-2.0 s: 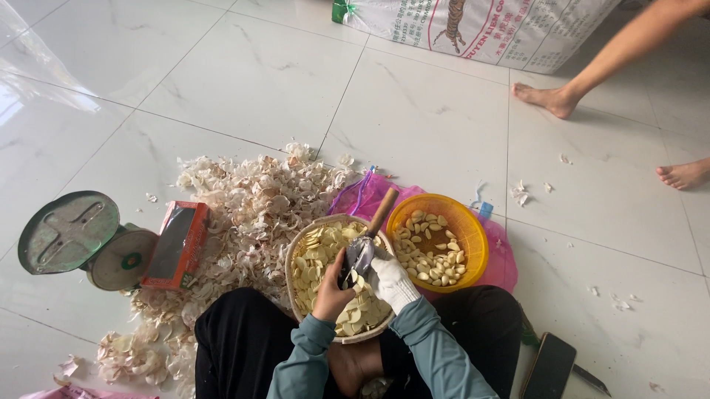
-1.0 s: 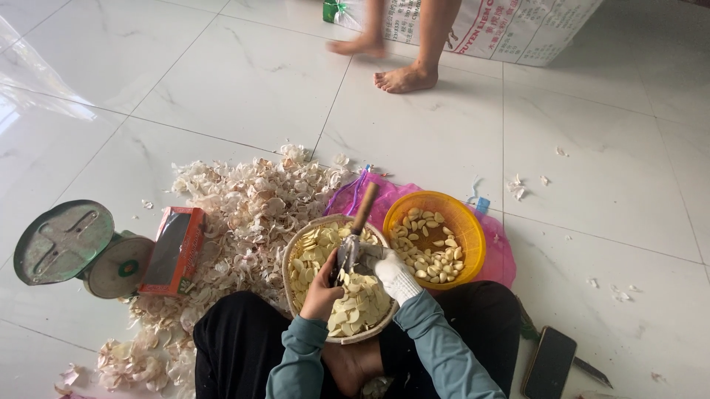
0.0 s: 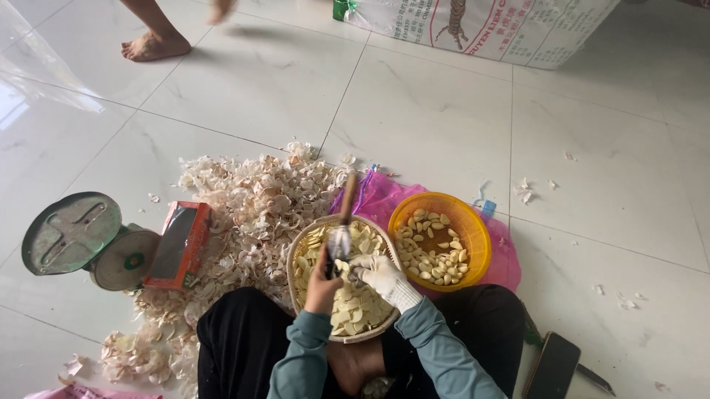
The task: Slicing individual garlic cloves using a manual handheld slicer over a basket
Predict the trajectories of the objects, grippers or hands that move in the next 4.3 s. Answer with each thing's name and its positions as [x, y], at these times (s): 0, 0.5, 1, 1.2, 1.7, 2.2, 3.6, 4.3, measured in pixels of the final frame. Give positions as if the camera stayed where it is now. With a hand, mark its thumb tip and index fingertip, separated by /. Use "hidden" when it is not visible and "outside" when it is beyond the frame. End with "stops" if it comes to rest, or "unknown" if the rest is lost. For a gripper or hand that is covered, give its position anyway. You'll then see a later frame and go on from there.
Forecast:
handheld slicer with wooden handle: [341, 231] [351, 234] [297, 219] [288, 222] [287, 225] [276, 225] [292, 233] [275, 244]
left hand: [345, 286]/[326, 242] [333, 285]/[324, 240] [297, 277]/[271, 234] [300, 280]/[267, 237] [297, 280]/[264, 239] [295, 280]/[258, 241] [321, 279]/[296, 246] [304, 293]/[276, 262]
right hand: [356, 271]/[348, 264] [346, 258]/[353, 238] [343, 244]/[342, 239] [317, 227]/[316, 204] [323, 293]/[319, 292] [338, 216]/[337, 179] [445, 238]/[448, 226] [419, 220]/[422, 215]

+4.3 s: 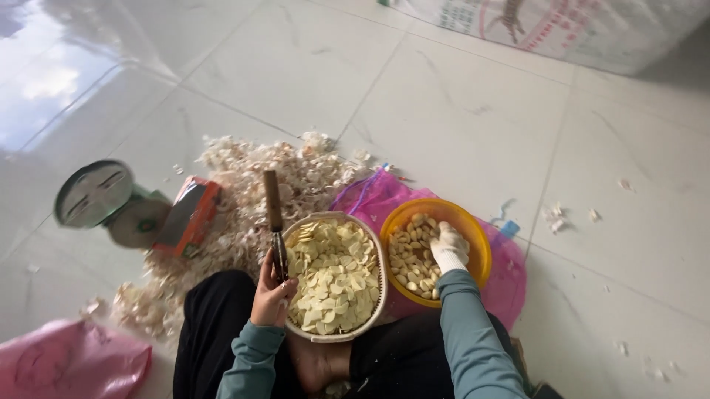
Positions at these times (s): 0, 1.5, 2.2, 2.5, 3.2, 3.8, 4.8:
handheld slicer with wooden handle: [276, 233] [375, 276] [376, 259] [376, 249] [372, 251] [374, 254] [325, 191]
left hand: [291, 285]/[275, 249] [346, 303]/[355, 266] [342, 281]/[355, 247] [339, 284]/[351, 238] [333, 285]/[349, 240] [332, 284]/[350, 240] [330, 242]/[315, 200]
right hand: [434, 239]/[438, 234] [389, 279]/[383, 272] [378, 262]/[371, 267] [367, 247]/[368, 253] [365, 248]/[370, 257] [369, 252]/[376, 260] [429, 251]/[430, 244]

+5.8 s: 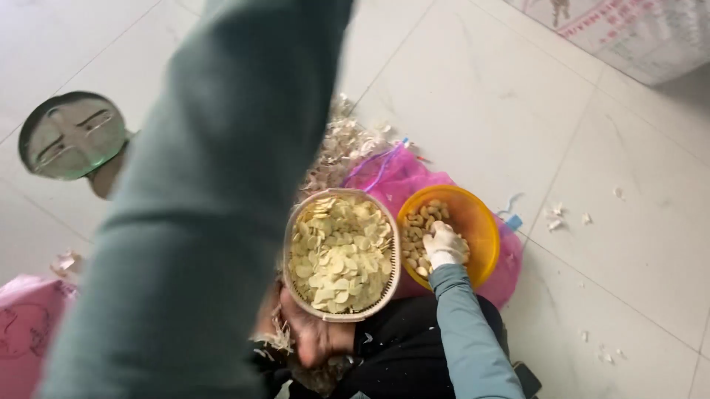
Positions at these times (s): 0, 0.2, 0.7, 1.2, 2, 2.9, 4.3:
handheld slicer with wooden handle: [432, 10] [364, 26] [391, 176] [396, 249] [390, 232] [387, 231] [379, 218]
left hand: [524, 21]/outside [387, 106]/[361, 50] [379, 246]/[370, 186] [362, 282]/[369, 232] [342, 266]/[362, 220] [340, 265]/[361, 219] [335, 252]/[353, 210]
right hand: [429, 235]/[434, 236] [432, 238]/[437, 227] [438, 246]/[437, 228] [378, 246]/[369, 238] [378, 246]/[377, 242] [378, 243]/[380, 241] [414, 235]/[420, 227]

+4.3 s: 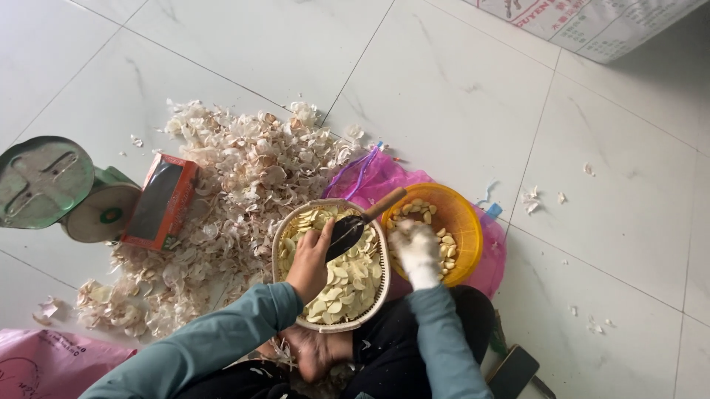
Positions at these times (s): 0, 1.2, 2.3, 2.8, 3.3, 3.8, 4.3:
handheld slicer with wooden handle: [358, 223] [381, 249] [364, 226] [367, 230] [355, 221] [356, 219] [376, 240]
left hand: [319, 262]/[331, 219] [340, 280]/[356, 235] [327, 269]/[336, 219] [327, 270]/[339, 222] [321, 260]/[330, 218] [321, 260]/[328, 215] [336, 273]/[349, 225]
right hand: [394, 235]/[399, 227] [379, 247]/[373, 244] [352, 255]/[357, 227] [361, 255]/[359, 232] [341, 255]/[353, 244] [438, 239]/[439, 234] [397, 228]/[389, 223]

